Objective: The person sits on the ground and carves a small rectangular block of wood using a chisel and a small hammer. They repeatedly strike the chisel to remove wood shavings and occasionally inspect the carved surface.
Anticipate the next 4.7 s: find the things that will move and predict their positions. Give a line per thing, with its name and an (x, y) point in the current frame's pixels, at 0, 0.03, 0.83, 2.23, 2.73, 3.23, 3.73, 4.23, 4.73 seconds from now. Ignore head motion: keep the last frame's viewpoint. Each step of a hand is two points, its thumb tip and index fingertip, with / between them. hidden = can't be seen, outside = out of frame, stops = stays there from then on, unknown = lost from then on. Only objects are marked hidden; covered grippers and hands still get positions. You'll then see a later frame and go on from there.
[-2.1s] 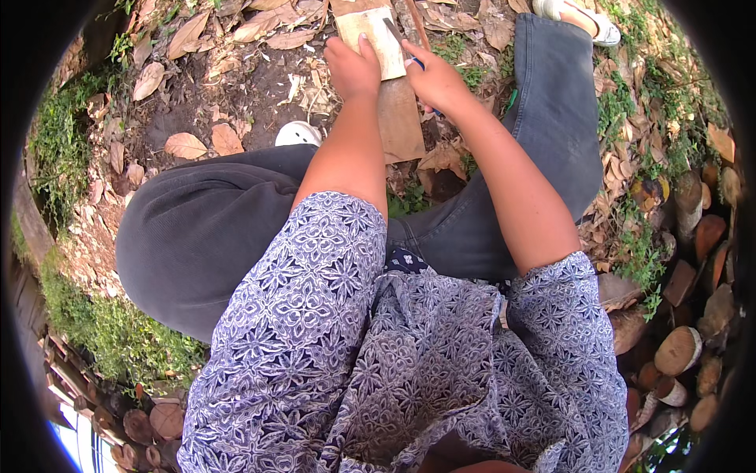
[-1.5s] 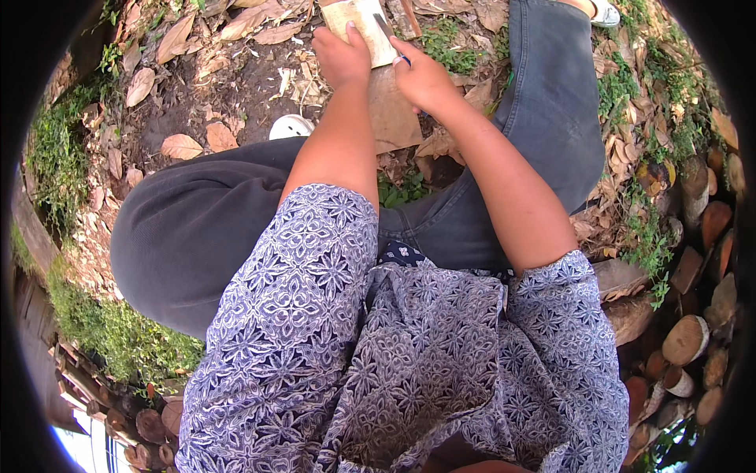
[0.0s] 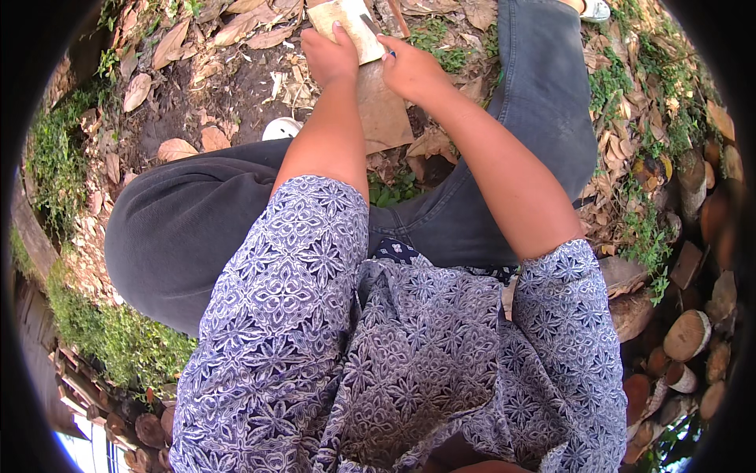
small pale wood block: (347, 28) (348, 28) (348, 29) (345, 22) (353, 25) hidden outside outside outside
blue-handled chisel: (385, 45) (386, 45) (392, 37) (372, 24) (425, 33) (444, 40) (452, 46) (445, 39) (445, 38)
left hand: (340, 26)/(320, 36) (340, 25)/(320, 36) (337, 26)/(317, 36) (339, 22)/(320, 32) (344, 19)/(314, 28) outside unknown
right hand: (387, 57)/(383, 38) (386, 57)/(382, 38) (395, 44)/(384, 27) (369, 38)/(368, 20) (418, 29)/(426, 15) (437, 32)/(428, 34) (445, 36)/(435, 41) (438, 32)/(427, 38) (440, 31)/(426, 35)

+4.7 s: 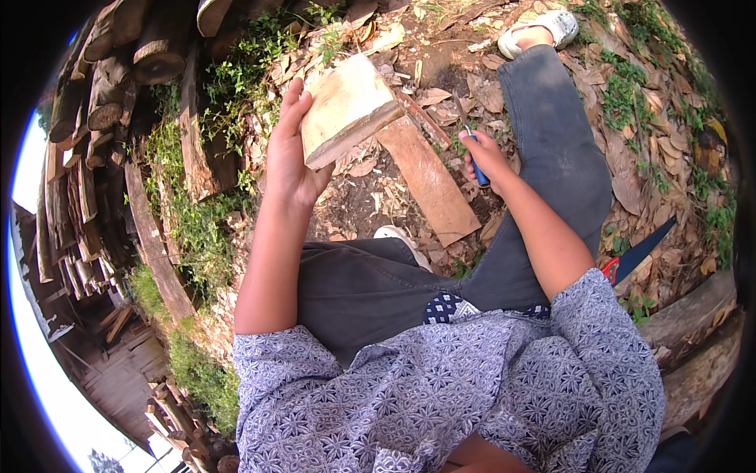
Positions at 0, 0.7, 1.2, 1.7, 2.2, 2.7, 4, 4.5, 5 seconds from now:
small pale wood block: (348, 110) (345, 102) (352, 102) (365, 104) (393, 113) (423, 171) (448, 202) (464, 200) (463, 193)
blue-handled chisel: (470, 136) (469, 139) (466, 136) (455, 134) (468, 119) (478, 110) (475, 188) (476, 159) (474, 156)
left hand: (305, 95)/(307, 79) (298, 94)/(321, 80) (334, 103)/(289, 74) (353, 108)/(288, 86) (380, 122)/(346, 90) (385, 132)/(402, 135) (376, 144)/(369, 124) (195, 152)/(202, 140) (353, 239)/(345, 235)
right hand: (461, 134)/(460, 139) (458, 135)/(457, 142) (456, 137)/(458, 137) (446, 127)/(442, 133) (449, 129)/(451, 116) (458, 124)/(458, 109) (448, 165)/(455, 178) (458, 171)/(470, 161) (508, 162)/(503, 147)

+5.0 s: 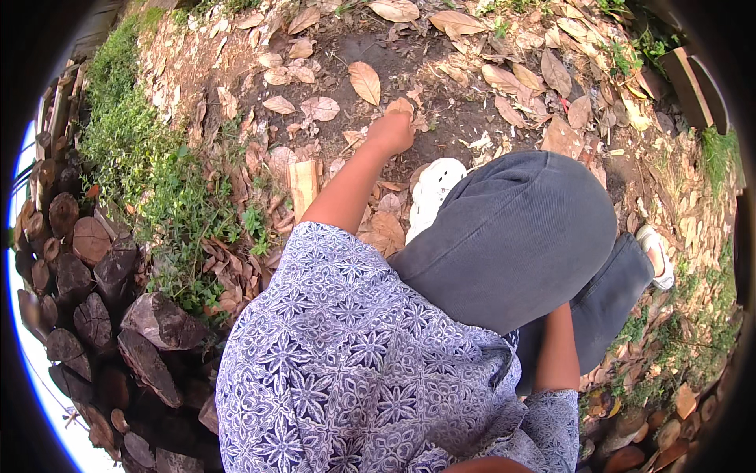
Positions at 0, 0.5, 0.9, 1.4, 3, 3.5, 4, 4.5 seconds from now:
small pale wood block: (533, 239) (546, 242) (556, 244) (594, 257) (610, 257) (568, 244) (533, 184) (529, 162)
blue-handled chisel: (568, 238) (575, 241) (581, 244) (616, 271) (625, 279) (601, 248) (579, 242) (544, 227)
flat brown wooden plank: (542, 193) (542, 193) (542, 193) (542, 193) (567, 179) (556, 212) (547, 240) (547, 240)
left hand: (415, 128)/(409, 113) (467, 159)/(461, 140) (459, 48)/(457, 41) (545, 197)/(533, 142) (551, 188)/(530, 121) (550, 184)/(537, 171) (535, 166)/(531, 170) (515, 168)/(508, 148)
right hand: (554, 249)/(565, 239) (549, 243)/(562, 238) (563, 247)/(580, 233) (607, 259)/(615, 255) (623, 267)/(627, 262) (591, 247)/(598, 232) (578, 235)/(579, 230) (540, 246)/(545, 222)

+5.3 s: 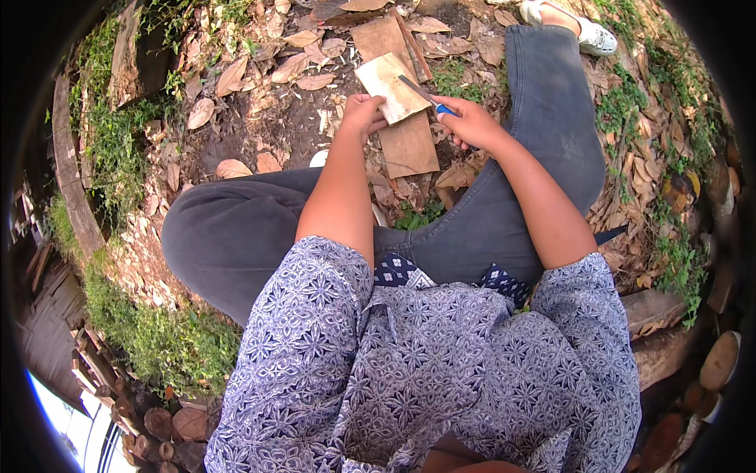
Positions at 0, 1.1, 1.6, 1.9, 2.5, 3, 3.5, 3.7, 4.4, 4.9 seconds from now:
small pale wood block: (393, 88) (394, 87) (390, 83) (383, 85) (393, 83) (394, 71) (378, 82) (386, 90) (379, 78) (371, 80)
blue-handled chisel: (433, 103) (403, 117) (390, 112) (387, 64) (420, 105) (469, 84) (465, 74) (456, 73) (444, 83) (443, 86)
left hand: (386, 99)/(377, 98) (409, 118)/(379, 100) (402, 113)/(378, 100) (414, 117)/(387, 99) (409, 103)/(357, 90) (395, 77)/(383, 76) (391, 89)/(372, 82) (363, 72)/(363, 85) (341, 77)/(342, 78) (342, 88)/(341, 86)
right hand: (440, 118)/(433, 98) (406, 133)/(404, 111) (391, 128)/(391, 103) (387, 77)/(387, 58) (428, 117)/(431, 103) (471, 88)/(473, 79) (459, 81)/(468, 70) (452, 77)/(453, 70) (437, 88)/(444, 80) (436, 90)/(444, 81)

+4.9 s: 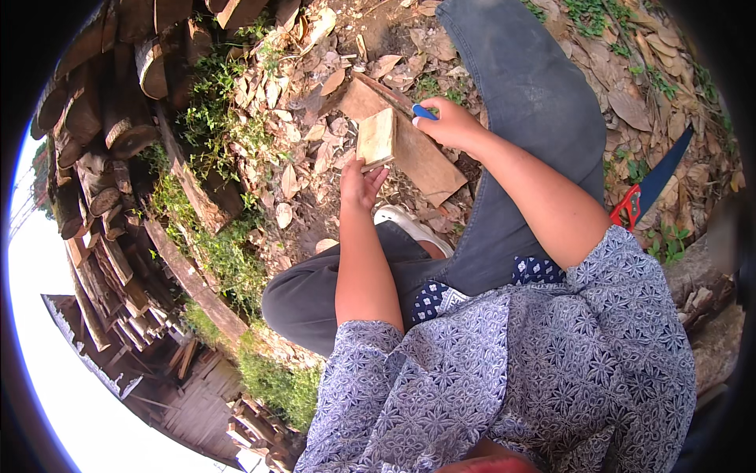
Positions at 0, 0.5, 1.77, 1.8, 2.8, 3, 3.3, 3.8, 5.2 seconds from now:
small pale wood block: (377, 138) (377, 129) (390, 143) (391, 144) (401, 131) stops
blue-handled chisel: (422, 112) (422, 118) (411, 145) (410, 146) (422, 138) (422, 143) (416, 144) (395, 131) (390, 130)
left hand: (361, 158)/(363, 154) (366, 141)/(353, 133) (367, 140)/(352, 135) (369, 140)/(353, 136) (404, 137)/(370, 134) (402, 138)/(368, 135) (416, 134)/(406, 141) (395, 139)/(390, 137) (392, 138)/(388, 145)
right hand: (414, 122)/(423, 106) (415, 130)/(424, 112) (429, 165)/(432, 151) (430, 165)/(433, 150) (419, 153)/(434, 156) (420, 156)/(440, 158) (414, 165)/(437, 166) (412, 174)/(426, 173) (570, 183)/(573, 179)

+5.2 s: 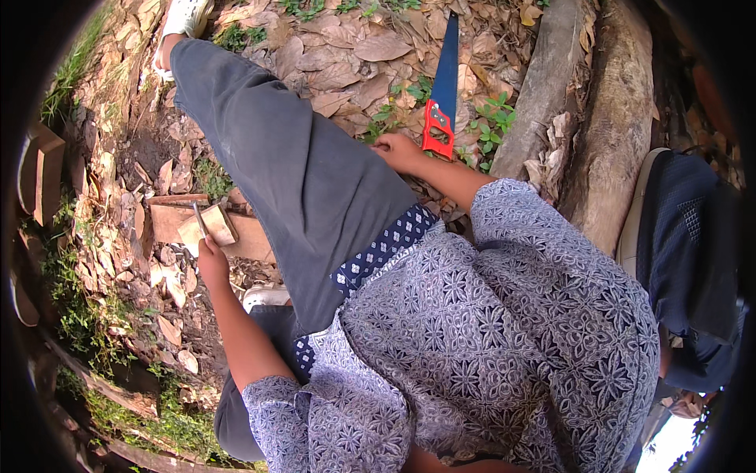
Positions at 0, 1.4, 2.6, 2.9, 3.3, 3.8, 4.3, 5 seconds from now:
blue-handled chisel: (203, 229) (208, 226) (211, 233) (212, 232) (209, 232) (195, 246) (202, 237) (206, 237)
small green-handled hammer: hidden outside (192, 190) (207, 199) (206, 185) (199, 187) (201, 197) (200, 227)
left hand: (209, 235)/(211, 242) (211, 233)/(216, 236) (215, 233)/(218, 237) (212, 230)/(214, 236) (209, 234)/(211, 239) (200, 250)/(206, 252) (207, 243)/(213, 247) (206, 241)/(221, 242)
right hand: (371, 150)/(372, 145) (318, 11)/(313, 16) (215, 199)/(211, 190) (227, 202)/(226, 194) (228, 195)/(227, 186) (217, 198)/(213, 189) (222, 206)/(216, 196) (221, 225)/(208, 214)

